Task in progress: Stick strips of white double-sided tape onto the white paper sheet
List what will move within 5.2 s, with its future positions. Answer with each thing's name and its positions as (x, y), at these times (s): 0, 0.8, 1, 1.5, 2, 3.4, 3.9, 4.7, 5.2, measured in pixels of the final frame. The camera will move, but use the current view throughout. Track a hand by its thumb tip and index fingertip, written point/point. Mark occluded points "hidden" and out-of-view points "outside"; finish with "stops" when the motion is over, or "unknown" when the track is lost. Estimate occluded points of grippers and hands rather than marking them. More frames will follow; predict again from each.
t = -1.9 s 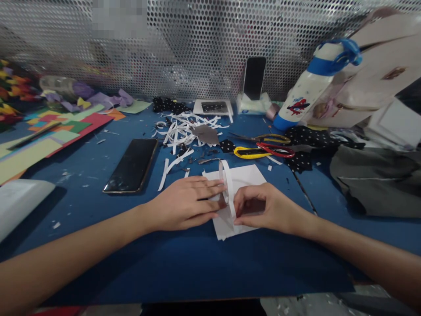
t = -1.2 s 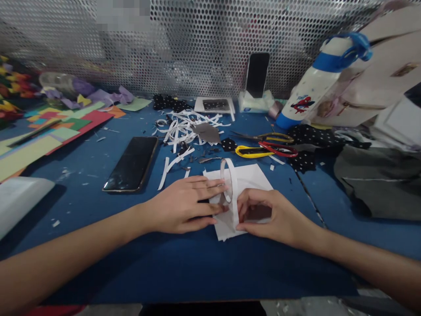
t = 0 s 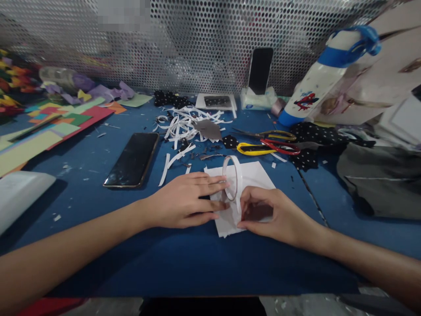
roll of white double-sided tape: (232, 180) (231, 180) (231, 180) (231, 180) (229, 181) (228, 179) (234, 179) (247, 194) (242, 188)
left hand: (216, 217)/(227, 209) (216, 217)/(227, 209) (216, 217)/(226, 209) (216, 217)/(226, 209) (216, 217)/(226, 209) (221, 238)/(227, 222) (219, 231)/(226, 219) (220, 235)/(225, 223) (221, 237)/(223, 225)
right hand: (239, 228)/(245, 218) (237, 226)/(243, 217) (237, 225)/(243, 217) (237, 226)/(242, 218) (239, 224)/(239, 217) (231, 203)/(230, 197) (235, 204)/(233, 202) (247, 220)/(243, 225) (243, 213)/(239, 214)

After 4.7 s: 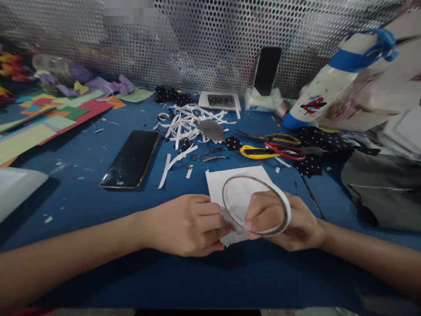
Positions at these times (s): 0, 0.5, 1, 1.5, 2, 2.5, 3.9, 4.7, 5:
roll of white double-sided tape: (256, 205) (249, 197) (231, 179) (230, 182) (229, 183) (226, 185) (231, 176) (225, 169) (222, 163)
left hand: (224, 245)/(228, 232) (225, 247)/(226, 233) (222, 249)/(227, 233) (224, 248)/(229, 233) (223, 249)/(228, 233) (224, 250)/(229, 234) (228, 241)/(228, 219) (229, 240)/(231, 220) (229, 240)/(233, 220)
right hand: (255, 232)/(251, 239) (249, 224)/(246, 226) (233, 203)/(235, 201) (235, 201)/(233, 202) (234, 199)/(231, 201) (232, 202)/(230, 205) (234, 199)/(230, 196) (227, 192)/(228, 187) (222, 186)/(233, 186)

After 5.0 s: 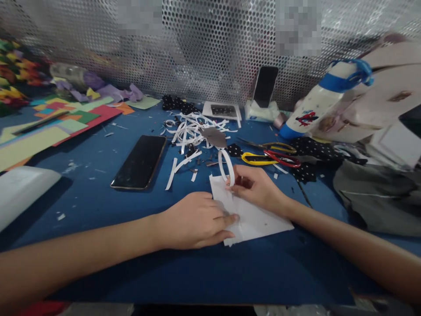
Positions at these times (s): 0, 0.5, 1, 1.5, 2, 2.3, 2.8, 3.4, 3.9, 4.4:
roll of white double-sided tape: (226, 168) (222, 169) (226, 164) (223, 163) (224, 161) (223, 158) (221, 159) (223, 155) stops
left hand: (234, 236)/(237, 220) (234, 236)/(236, 220) (227, 212)/(231, 199) (226, 213)/(231, 201) (221, 198)/(228, 192) (223, 202)/(228, 193) (222, 201)/(228, 194) (221, 194)/(225, 186) (222, 197)/(227, 189) (222, 198)/(228, 187)
right hand: (226, 189)/(237, 189) (229, 186)/(234, 188) (226, 183)/(231, 183) (224, 181)/(228, 182) (224, 180)/(229, 182) (223, 177)/(228, 178) (223, 176)/(231, 179) (222, 173)/(224, 174) (222, 173)/(223, 173) (278, 156)/(274, 150)

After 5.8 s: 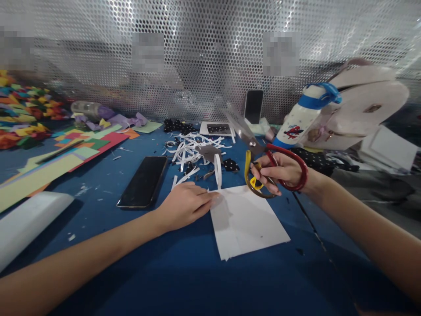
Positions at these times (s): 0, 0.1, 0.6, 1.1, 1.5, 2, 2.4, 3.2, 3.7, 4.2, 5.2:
white paper sheet: (247, 220) (247, 220) (247, 220) (247, 221) (248, 222) (247, 225) (247, 225) (247, 225) (247, 225) (247, 225) (247, 233)
large scissors with red and yellow-brown handles: (258, 150) (256, 151) (252, 154) (243, 160) (245, 159) (252, 156) (259, 153) (256, 156) (255, 172) (273, 171) (246, 192)
yellow and black cutter: (256, 183) (255, 183) (253, 184) (254, 171) (255, 158) stops
left hand: (213, 202)/(220, 196) (213, 202)/(220, 196) (210, 196)/(222, 193) (216, 201)/(229, 191) (216, 200)/(229, 194) (214, 199)/(227, 195) (213, 199)/(227, 195) (213, 199)/(227, 195) (214, 200)/(228, 196) (209, 192)/(223, 187) (209, 196)/(229, 187)
right hand: (259, 172)/(259, 180) (258, 174)/(259, 182) (255, 178)/(263, 185) (245, 184)/(253, 189) (245, 175)/(254, 178) unknown

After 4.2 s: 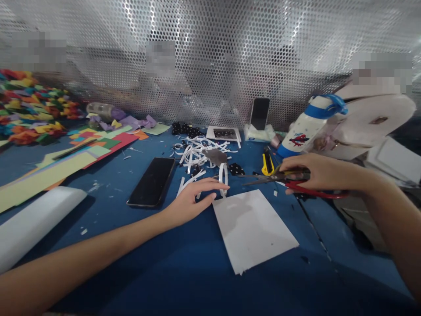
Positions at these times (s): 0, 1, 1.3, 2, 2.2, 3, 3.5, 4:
roll of white double-sided tape: (223, 179) (226, 180) (226, 182) (225, 183) (219, 175) (213, 165) (209, 170) (209, 173)
white paper sheet: (253, 228) (254, 236) (256, 239) (255, 241) (249, 228) stops
large scissors with red and yellow-brown handles: (280, 177) (253, 196) (250, 197) (249, 198) (245, 194) (256, 169) stops
left hand: (218, 195)/(231, 190) (218, 198)/(238, 191) (218, 198)/(239, 191) (219, 203)/(238, 191) (222, 211)/(235, 183) (224, 214)/(230, 173) (214, 194)/(220, 162) (210, 193)/(222, 166)
right hand: (284, 192)/(281, 180) (258, 204)/(256, 197) (259, 204)/(255, 198) (258, 203)/(260, 199) (255, 206)/(260, 197) (262, 179)/(264, 168) (242, 198)/(225, 192) (237, 196)/(224, 193)

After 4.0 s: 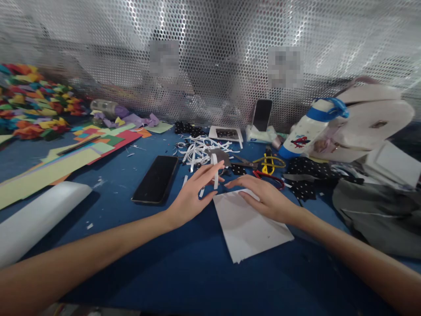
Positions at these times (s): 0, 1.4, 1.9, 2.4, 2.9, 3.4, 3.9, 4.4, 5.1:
roll of white double-sided tape: (214, 171) (227, 186) (222, 185) (217, 184) (216, 188) (231, 194) (257, 179) (259, 189) (259, 181)
left hand: (215, 190)/(227, 164) (231, 209)/(240, 181) (229, 205)/(239, 183) (227, 206)/(231, 195) (227, 206)/(236, 182) (238, 222)/(250, 193) (240, 213)/(250, 185) (242, 232)/(247, 222) (244, 243)/(262, 240)
right hand: (241, 194)/(228, 190) (235, 199)/(234, 205) (236, 197)/(232, 200) (229, 192)/(229, 200) outside (279, 228)/(266, 230) (253, 194)/(248, 200) (255, 209)/(251, 213) (254, 203)/(249, 199)

